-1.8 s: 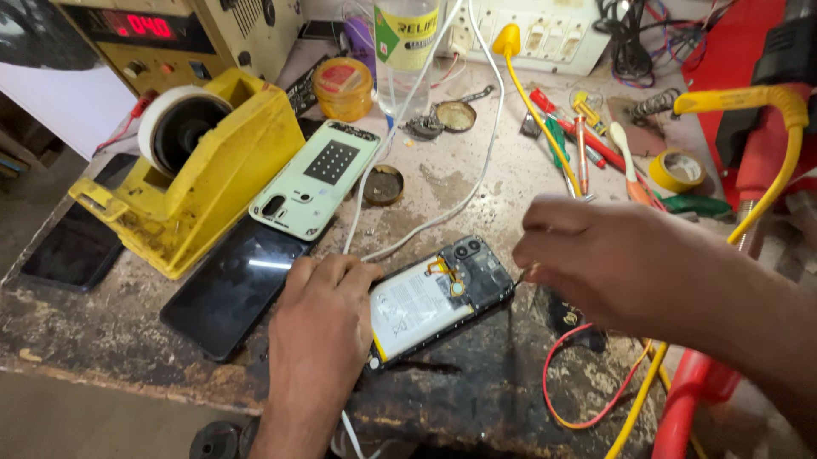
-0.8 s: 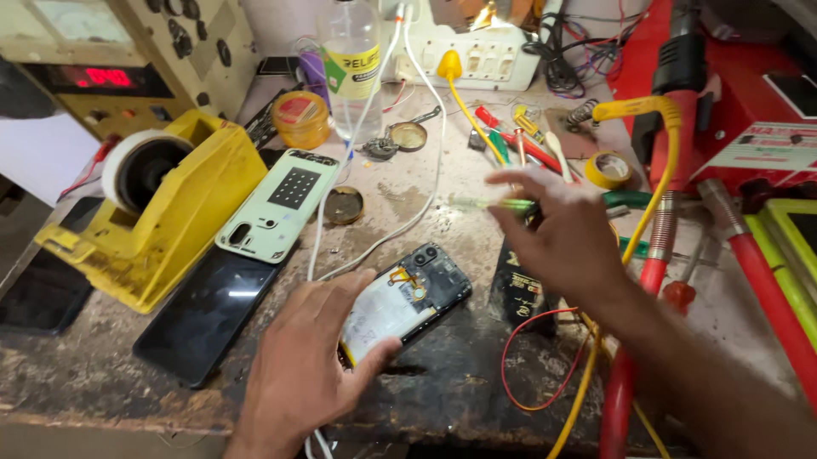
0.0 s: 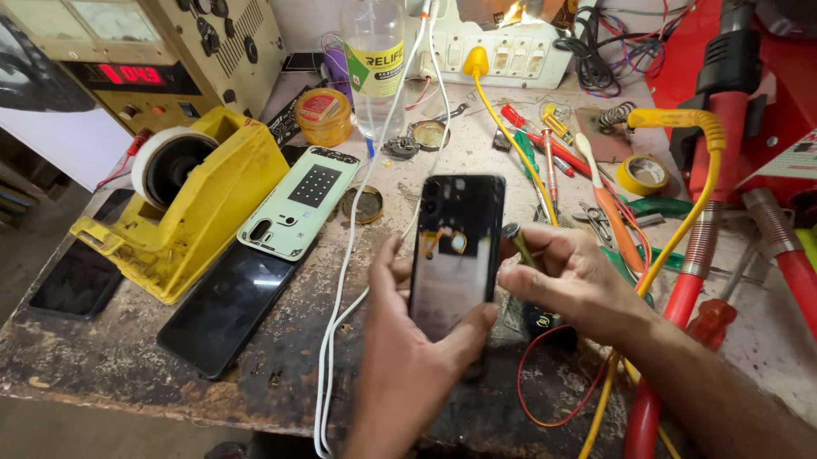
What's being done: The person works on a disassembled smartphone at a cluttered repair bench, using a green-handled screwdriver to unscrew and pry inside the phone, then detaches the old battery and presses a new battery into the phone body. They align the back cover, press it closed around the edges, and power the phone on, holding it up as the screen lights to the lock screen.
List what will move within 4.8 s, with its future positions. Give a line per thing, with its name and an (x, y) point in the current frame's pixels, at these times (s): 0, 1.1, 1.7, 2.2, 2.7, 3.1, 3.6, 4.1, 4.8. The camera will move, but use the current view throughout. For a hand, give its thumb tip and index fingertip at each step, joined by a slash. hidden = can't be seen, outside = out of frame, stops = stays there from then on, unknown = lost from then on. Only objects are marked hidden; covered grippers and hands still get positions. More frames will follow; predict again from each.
opened smartphone with exposed battery: (456, 268) (425, 340) (430, 334) (434, 329) (436, 338) (449, 336) stops
green-handled screwdriver: (525, 252) (524, 269) (611, 195) (578, 252) (622, 258) (586, 257) (570, 252) (572, 246) (638, 229)
mint green phone back cover: (300, 201) (300, 201) (300, 201) (300, 201) (300, 201) (300, 201) (300, 201) (243, 223) (256, 263)
black printed screen protector card: (543, 300) (543, 300) (543, 300) (543, 300) (579, 255) (567, 240) (563, 234) (562, 230) (571, 246)
left hand: (491, 313)/(394, 231) (401, 408)/(339, 315) (390, 403)/(343, 309) (449, 374)/(409, 294) (447, 384)/(418, 310) (444, 391)/(437, 358) (290, 280)/(276, 241) (182, 276)/(182, 254) (278, 448)/(294, 417)
right hand: (501, 273)/(499, 267) (495, 293)/(485, 283) (583, 200)/(566, 195) (541, 309)/(546, 242) (619, 293)/(590, 235) (570, 278)/(551, 234) (548, 273)/(533, 230) (542, 259)/(542, 228) (608, 258)/(629, 228)

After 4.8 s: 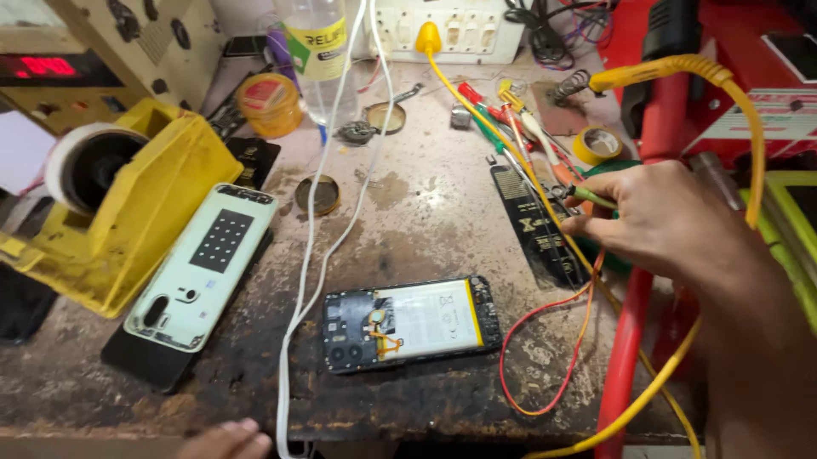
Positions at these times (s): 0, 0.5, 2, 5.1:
green-handled screwdriver: (599, 200) (562, 219) (536, 203) hidden
left hand: (260, 452)/(274, 419) outside/(347, 439) outside outside
right hand: (572, 231)/(591, 199) (532, 258)/(553, 227) (548, 283)/(501, 197) (534, 185)/(549, 171)

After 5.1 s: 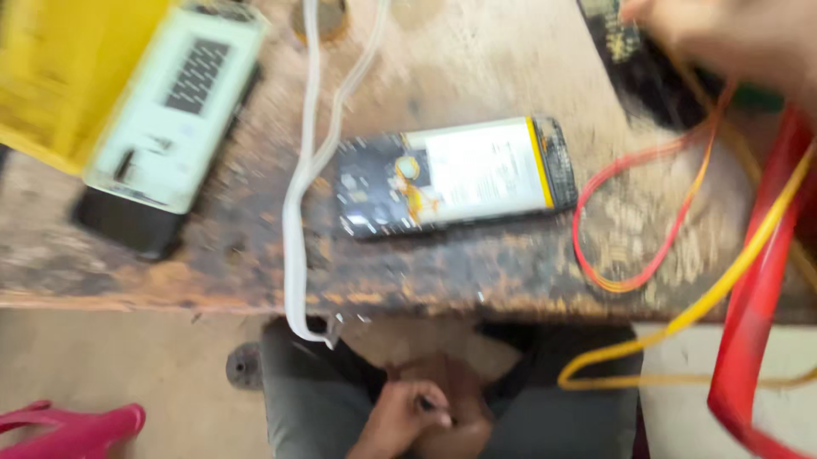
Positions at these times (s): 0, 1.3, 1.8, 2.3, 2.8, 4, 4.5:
opened smartphone with exposed battery: (453, 176) (431, 191) (428, 188) (427, 197) stops
green-handled screwdriver: hidden (601, 84) (567, 123) (573, 115) (561, 127) stops
small black plastic speaker cover: (429, 405) (551, 155) (531, 196) (529, 193) (526, 192) (529, 196) (530, 198)
left hand: (448, 420)/(448, 410) (496, 241)/(492, 163) (494, 250)/(510, 192) (507, 266)/(520, 217) (496, 256)/(508, 207) (522, 253)/(489, 150) (525, 256)/(501, 145)
right hand: (612, 21)/(633, 3) (552, 133)/(540, 114) (535, 174)/(523, 153) (532, 146)/(530, 150) (532, 157)/(519, 145) (537, 174)/(516, 162) (538, 175)/(517, 164)

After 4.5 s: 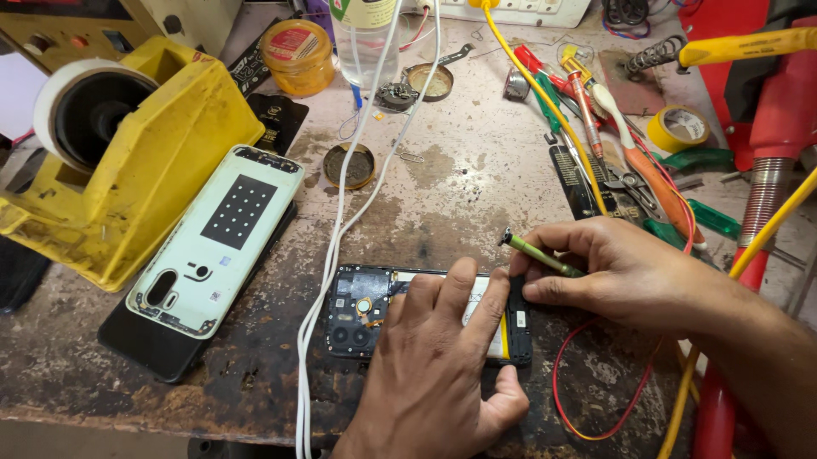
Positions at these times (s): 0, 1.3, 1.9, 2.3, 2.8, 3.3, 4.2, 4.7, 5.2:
green-handled screwdriver: (549, 259) (569, 256) (568, 258) (566, 256) (565, 255) (567, 272) (565, 216) (558, 217) (559, 218)
small black plastic speaker cover: (518, 319) (539, 323) (536, 324) (536, 328) (527, 328) (528, 320) (554, 278) hidden hidden
left hand: (513, 377)/(494, 273) (531, 386)/(503, 278) (527, 387)/(523, 300) (528, 387)/(524, 301) (514, 385)/(505, 307) (513, 386)/(497, 313) stops
right hand: (526, 295)/(507, 280) (541, 283)/(546, 280) (538, 285)/(548, 284) (540, 285)/(542, 283) (535, 296)/(543, 287) (537, 331)/(535, 288) (560, 235)/(530, 250) (535, 255)/(541, 236) (528, 260)/(533, 238)

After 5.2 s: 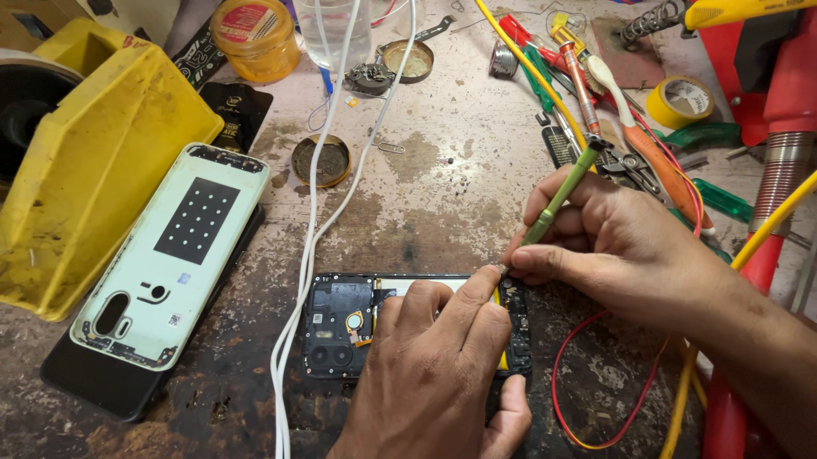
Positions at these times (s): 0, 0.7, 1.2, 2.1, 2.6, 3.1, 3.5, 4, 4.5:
left hand: (509, 390)/(496, 314) (512, 387)/(499, 311) (510, 390)/(499, 314) (509, 387)/(502, 292) (513, 395)/(496, 295) stops

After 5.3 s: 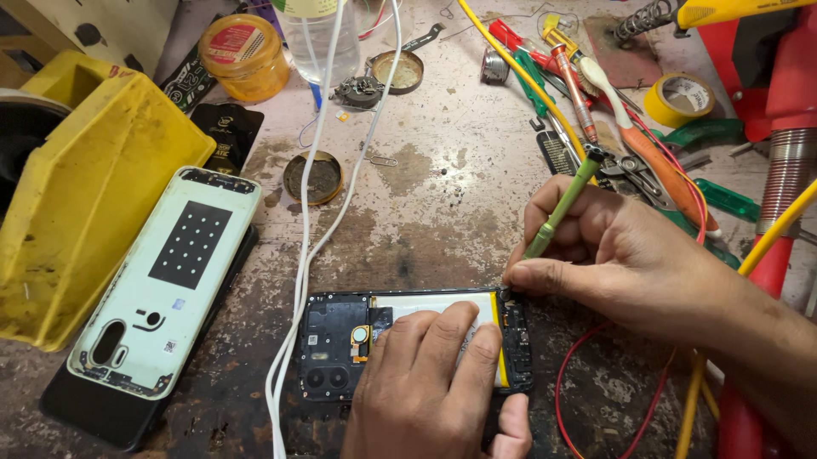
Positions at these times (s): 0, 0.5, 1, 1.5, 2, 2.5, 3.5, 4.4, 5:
opened smartphone with exposed battery: (416, 344) (413, 344) (409, 340) (409, 334) (415, 332) (417, 333) (418, 333) (415, 329) (412, 322)
green-handled screwdriver: (551, 222) (548, 226) (599, 214) (555, 235) (533, 245) (534, 251) (535, 243) (590, 203) (622, 118)
small black plastic speaker cover: hidden hidden (558, 277) (576, 286) (516, 328) (517, 331) (515, 329) (509, 324) (509, 324)
left hand: (510, 402)/(484, 324) (507, 404)/(483, 325) (511, 401)/(503, 300) (504, 396)/(487, 284) (507, 398)/(489, 333) (509, 397)/(492, 356) (515, 391)/(504, 384) (484, 408)/(510, 369) (433, 177)/(431, 168)
right hand: (518, 272)/(526, 246) (514, 281)/(522, 250) (573, 267)/(556, 234) (566, 286)/(546, 241) (513, 298)/(524, 280) (513, 310)/(530, 294) (506, 280)/(507, 279) (560, 172)/(538, 189) (591, 123)/(632, 74)

